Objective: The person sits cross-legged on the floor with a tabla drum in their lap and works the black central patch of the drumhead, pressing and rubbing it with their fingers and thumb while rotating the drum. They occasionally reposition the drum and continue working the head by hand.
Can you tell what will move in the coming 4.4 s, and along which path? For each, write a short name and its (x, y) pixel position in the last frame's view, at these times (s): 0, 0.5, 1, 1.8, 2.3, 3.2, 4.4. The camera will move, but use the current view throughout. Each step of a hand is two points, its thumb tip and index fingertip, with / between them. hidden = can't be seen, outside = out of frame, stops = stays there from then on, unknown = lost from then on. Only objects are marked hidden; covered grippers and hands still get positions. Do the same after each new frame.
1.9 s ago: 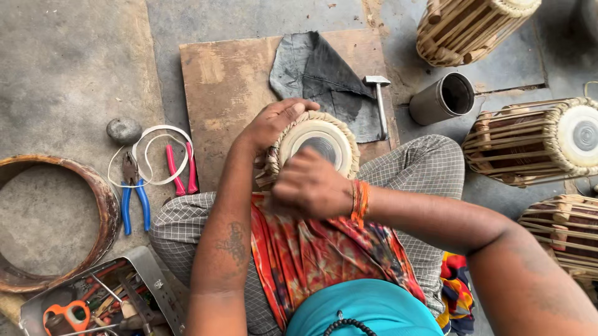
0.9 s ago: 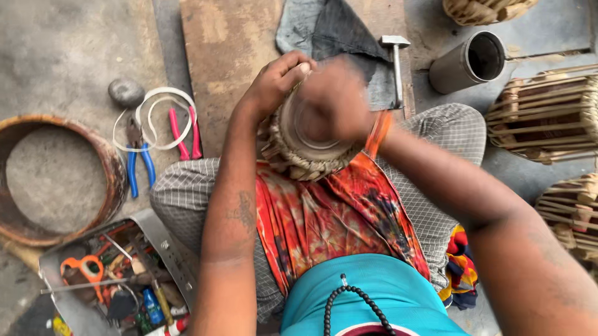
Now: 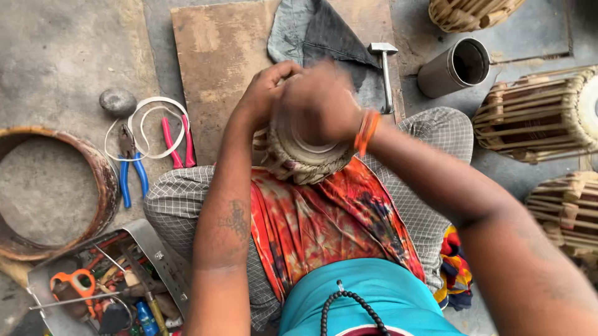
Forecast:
small tabla drum with braided rim and black patch: (309, 133) (313, 122) (311, 130) (315, 122) (315, 123) (329, 112) (337, 125)
left hand: (296, 79)/(304, 71) (293, 71)/(291, 78) (291, 67)/(284, 77) (281, 66)/(278, 80) (301, 71)/(312, 67) (300, 58)/(295, 59) (306, 55)/(301, 67)
right hand: (285, 123)/(295, 114) (291, 168)/(298, 153) (296, 122)/(299, 111) (271, 154)/(287, 139) (280, 131)/(293, 118) (300, 116)/(311, 101) (305, 133)/(306, 114)

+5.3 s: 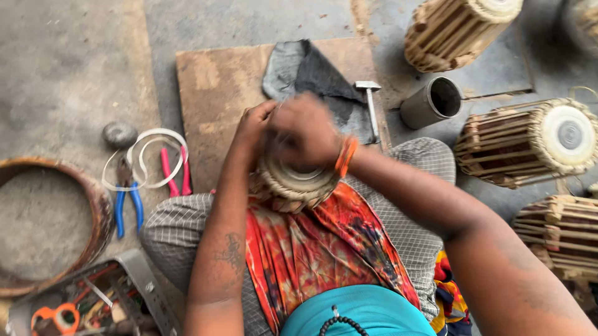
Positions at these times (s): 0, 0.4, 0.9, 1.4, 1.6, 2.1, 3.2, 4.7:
left hand: (284, 108)/(285, 110) (282, 108)/(278, 110) (281, 107)/(272, 121) (279, 109)/(274, 113) (278, 113)/(275, 115) (296, 150)/(281, 123) (331, 136)/(326, 140) (344, 132)/(330, 131)
right hand: (278, 156)/(278, 140) (274, 166)/(275, 155) (271, 180)/(271, 166) (267, 174)/(267, 160) (265, 160)/(265, 147) (270, 120)/(261, 84) (309, 114)/(295, 110) (315, 117)/(301, 103)

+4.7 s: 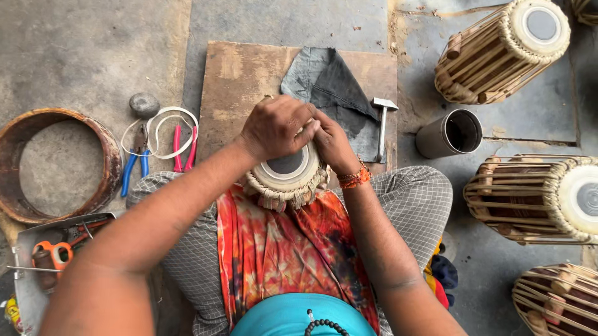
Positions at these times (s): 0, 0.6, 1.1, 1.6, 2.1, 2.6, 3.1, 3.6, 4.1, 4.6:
small tabla drum with braided rim and black patch: (285, 161) (286, 163) (282, 158) (286, 160) (283, 157) (287, 160) (288, 152) (285, 145) (282, 161) (293, 168)
left hand: (326, 144)/(312, 141) (317, 135)/(312, 128) (320, 155)/(311, 154) (315, 135)/(313, 127) (316, 138)/(307, 135) (311, 125)/(307, 127) (326, 158)/(317, 158) (321, 149)/(324, 140) (333, 178)/(323, 178) (320, 122)/(311, 117)
right hand: (307, 124)/(298, 108) (305, 124)/(296, 111) (305, 117)/(292, 112) (308, 114)/(294, 111) (306, 117)/(294, 113) (308, 116)/(299, 111) (309, 118)/(298, 111) (303, 119)/(295, 111) (310, 127)/(297, 123) (317, 118)/(305, 111)

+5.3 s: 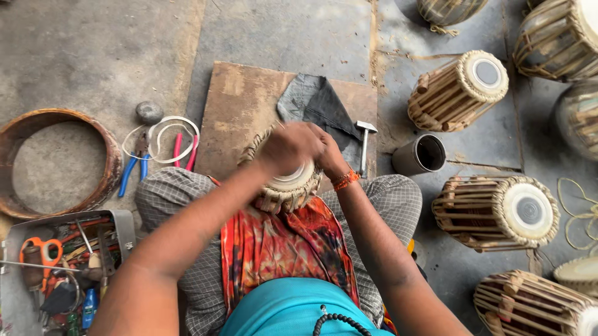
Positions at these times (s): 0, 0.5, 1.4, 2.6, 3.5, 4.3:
left hand: (320, 148)/(312, 149) (316, 151)/(311, 151) (321, 131)/(310, 101) (292, 124)/(298, 129) (284, 121)/(291, 127) (280, 121)/(286, 126)
right hand: (304, 131)/(294, 125) (305, 130)/(296, 126) (294, 164)/(305, 137) (263, 168)/(270, 160) (256, 177)/(269, 171) (262, 146)/(280, 148)

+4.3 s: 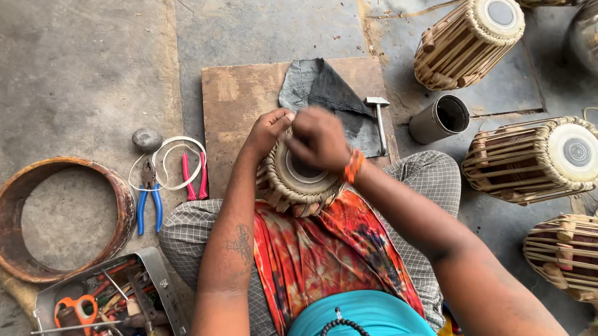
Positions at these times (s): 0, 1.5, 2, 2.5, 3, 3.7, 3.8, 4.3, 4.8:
left hand: (289, 119)/(296, 122) (284, 119)/(291, 124) (283, 117)/(289, 119) (287, 117)/(292, 121) (285, 116)/(290, 119) (286, 117)/(290, 119) (289, 118)/(290, 120) (285, 117)/(291, 117) (409, 178)/(424, 160)
right hand: (283, 151)/(302, 149) (274, 176)/(286, 167) (280, 174)/(283, 165) (274, 172)/(284, 162) (276, 174)/(285, 167) (276, 173)/(287, 163) (277, 176)/(287, 166) (276, 176)/(280, 166) (280, 153)/(293, 152)

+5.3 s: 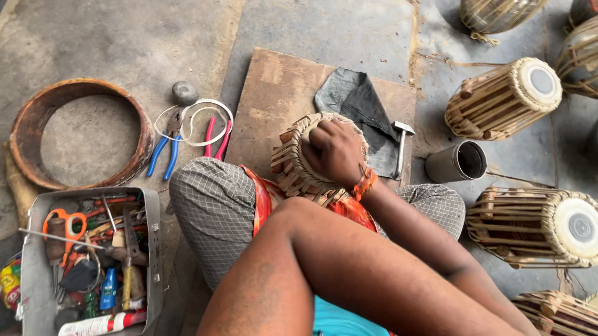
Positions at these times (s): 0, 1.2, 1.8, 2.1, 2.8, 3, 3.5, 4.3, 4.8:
small tabla drum with braided rim and black patch: (320, 157) (323, 158) (330, 158) (331, 157) (330, 160) (332, 156) (332, 163) stops
left hand: (524, 326)/(540, 321) (341, 132)/(340, 122) (355, 137)/(358, 133) (370, 151)/(363, 149) (356, 130)/(348, 136) (365, 163)/(358, 163) (359, 132)/(351, 126) (370, 161)/(357, 158) (363, 132)/(357, 125)
right hand: (307, 135)/(323, 138) (353, 123)/(351, 108) (345, 122)/(335, 114) (349, 123)/(337, 118) (350, 123)/(339, 119) (351, 123)/(339, 118) (348, 125)/(339, 118) (345, 126)/(342, 127) (349, 127)/(346, 124)

